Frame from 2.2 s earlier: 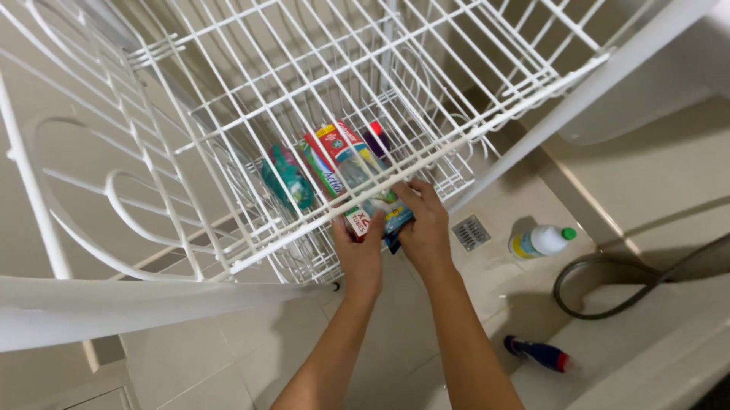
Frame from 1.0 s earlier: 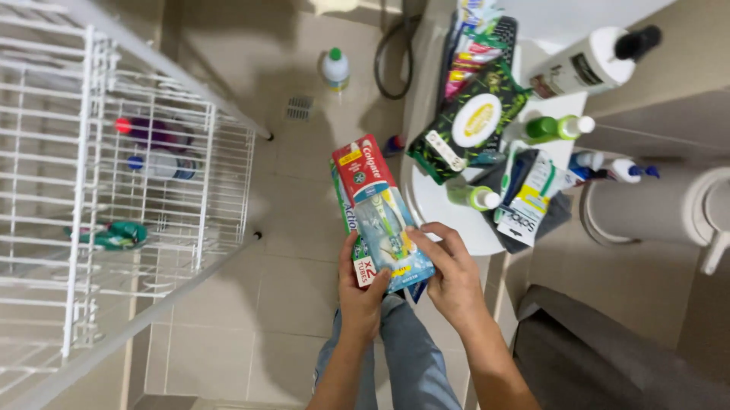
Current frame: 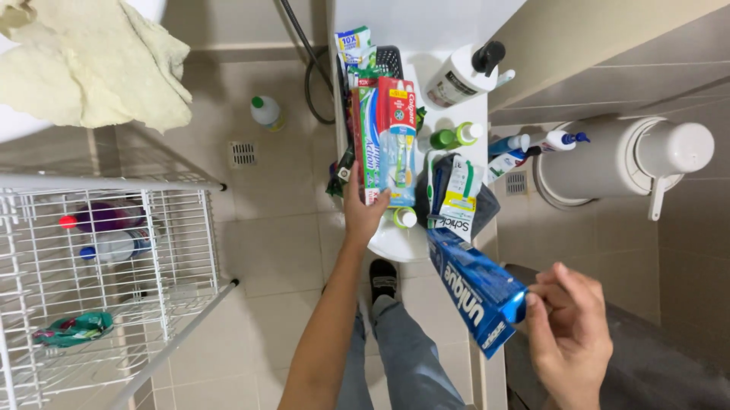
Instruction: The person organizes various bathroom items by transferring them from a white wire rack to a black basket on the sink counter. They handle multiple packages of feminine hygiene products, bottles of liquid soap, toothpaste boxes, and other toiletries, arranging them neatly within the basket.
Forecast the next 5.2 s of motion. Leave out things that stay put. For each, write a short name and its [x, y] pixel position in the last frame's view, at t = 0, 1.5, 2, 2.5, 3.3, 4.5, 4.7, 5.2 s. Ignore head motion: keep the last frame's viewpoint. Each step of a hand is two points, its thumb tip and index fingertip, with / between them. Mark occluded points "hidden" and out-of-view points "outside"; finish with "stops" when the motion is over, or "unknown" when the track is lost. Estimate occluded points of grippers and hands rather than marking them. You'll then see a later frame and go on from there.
Colgate toothpaste box: [368, 139] [377, 141] [374, 141] [365, 182] stops
red and blue toothbrush pack: [397, 141] [410, 169] stops
blue Unique toothpaste box: [477, 290] [457, 200] [445, 210] [437, 198] [427, 224] stops
teal Carefree liner pack: [75, 329] [75, 329] [75, 329] [75, 329] [75, 329] [75, 329] [75, 329] [99, 310]
left hand: [387, 196]/[357, 165] [400, 196]/[379, 163] [403, 198]/[388, 169] [410, 217]/[395, 193] [270, 322]/[249, 311] [171, 343]/[154, 334] [150, 347]/[132, 341] [148, 350]/[130, 341]
right hand: [530, 302]/[557, 263] [492, 206]/[499, 175] [479, 236]/[486, 210] [460, 235]/[461, 217] [294, 286]/[287, 277] [170, 344]/[170, 335] [122, 362]/[109, 345] [134, 332]/[113, 321]

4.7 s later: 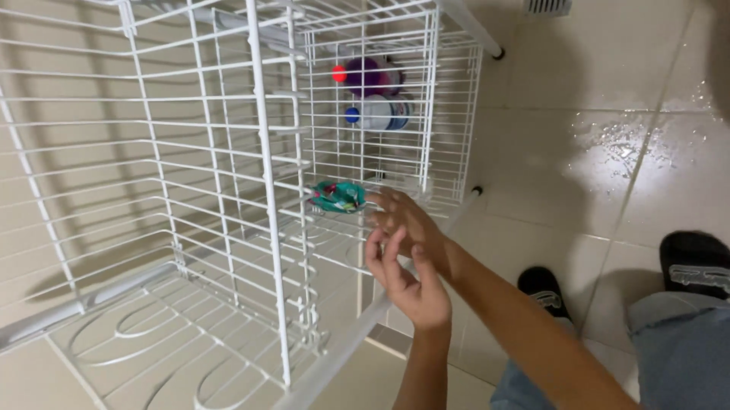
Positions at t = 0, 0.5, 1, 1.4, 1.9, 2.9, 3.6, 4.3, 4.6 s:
teal Carefree liner pack: [338, 197] [355, 172] [550, 204] outside hidden hidden hidden hidden outside
left hand: [419, 243]/[403, 225] [412, 246]/[398, 224] [514, 214]/[506, 203] [658, 262]/[669, 258] outside unknown
right hand: [368, 245]/[359, 218] [380, 213]/[362, 191] [530, 295]/[520, 272] outside outside unknown

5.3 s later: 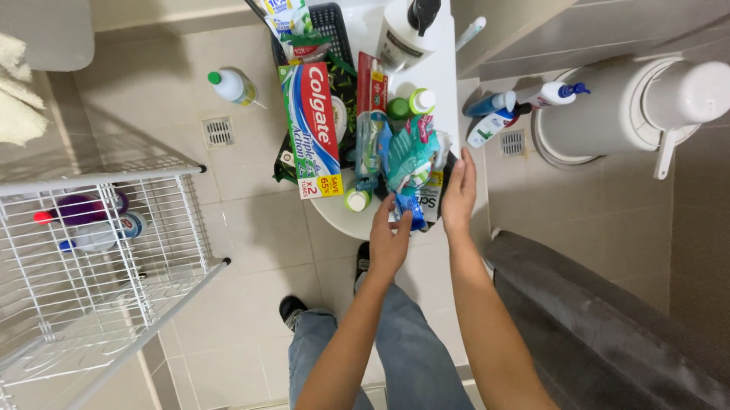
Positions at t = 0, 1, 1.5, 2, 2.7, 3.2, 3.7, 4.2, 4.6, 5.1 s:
white bottle with blue cap: [99, 235] [99, 235] [99, 235] [79, 255] [162, 249] [239, 185] [249, 196] [257, 186] stops
purple bottle with red cap: [83, 210] [83, 210] [83, 210] [83, 210] [83, 210] [83, 210] [83, 210] [54, 221] [85, 228] [175, 237]
left hand: [409, 213]/[393, 198] [213, 263]/[209, 254] [148, 252]/[133, 258] [47, 277]/[38, 270] [189, 252]/[187, 251] [231, 189]/[222, 178] [235, 205]/[223, 188] [67, 231]/[54, 234] [80, 227]/[67, 234] [177, 237]/[158, 240]
right hand: [460, 162]/[463, 147] [228, 244]/[225, 237] [182, 239]/[179, 223] [187, 236]/[183, 220] [181, 253]/[169, 237] [234, 184]/[233, 169] [239, 202]/[254, 188] [177, 222]/[173, 213] [162, 231]/[152, 215] [196, 239]/[184, 220]

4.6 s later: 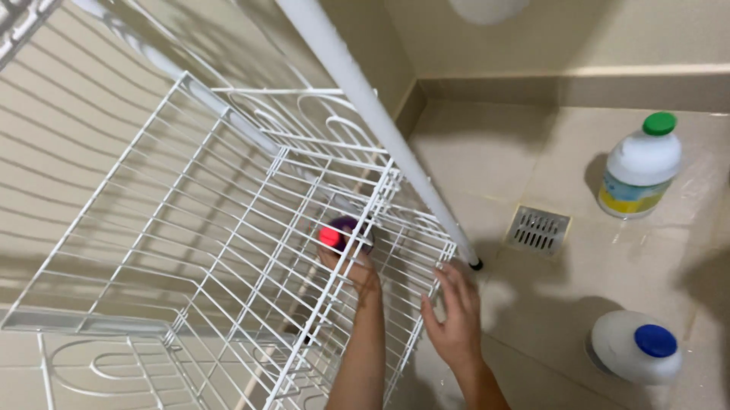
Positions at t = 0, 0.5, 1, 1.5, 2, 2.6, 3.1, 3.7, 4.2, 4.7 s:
purple bottle with red cap: [346, 236] [468, 326] [728, 393] outside outside stops
left hand: [345, 231]/[328, 229] [484, 330]/[455, 311] outside outside outside unknown
right hand: [425, 298]/[434, 268] [480, 353]/[486, 305] [726, 393]/outside outside outside unknown

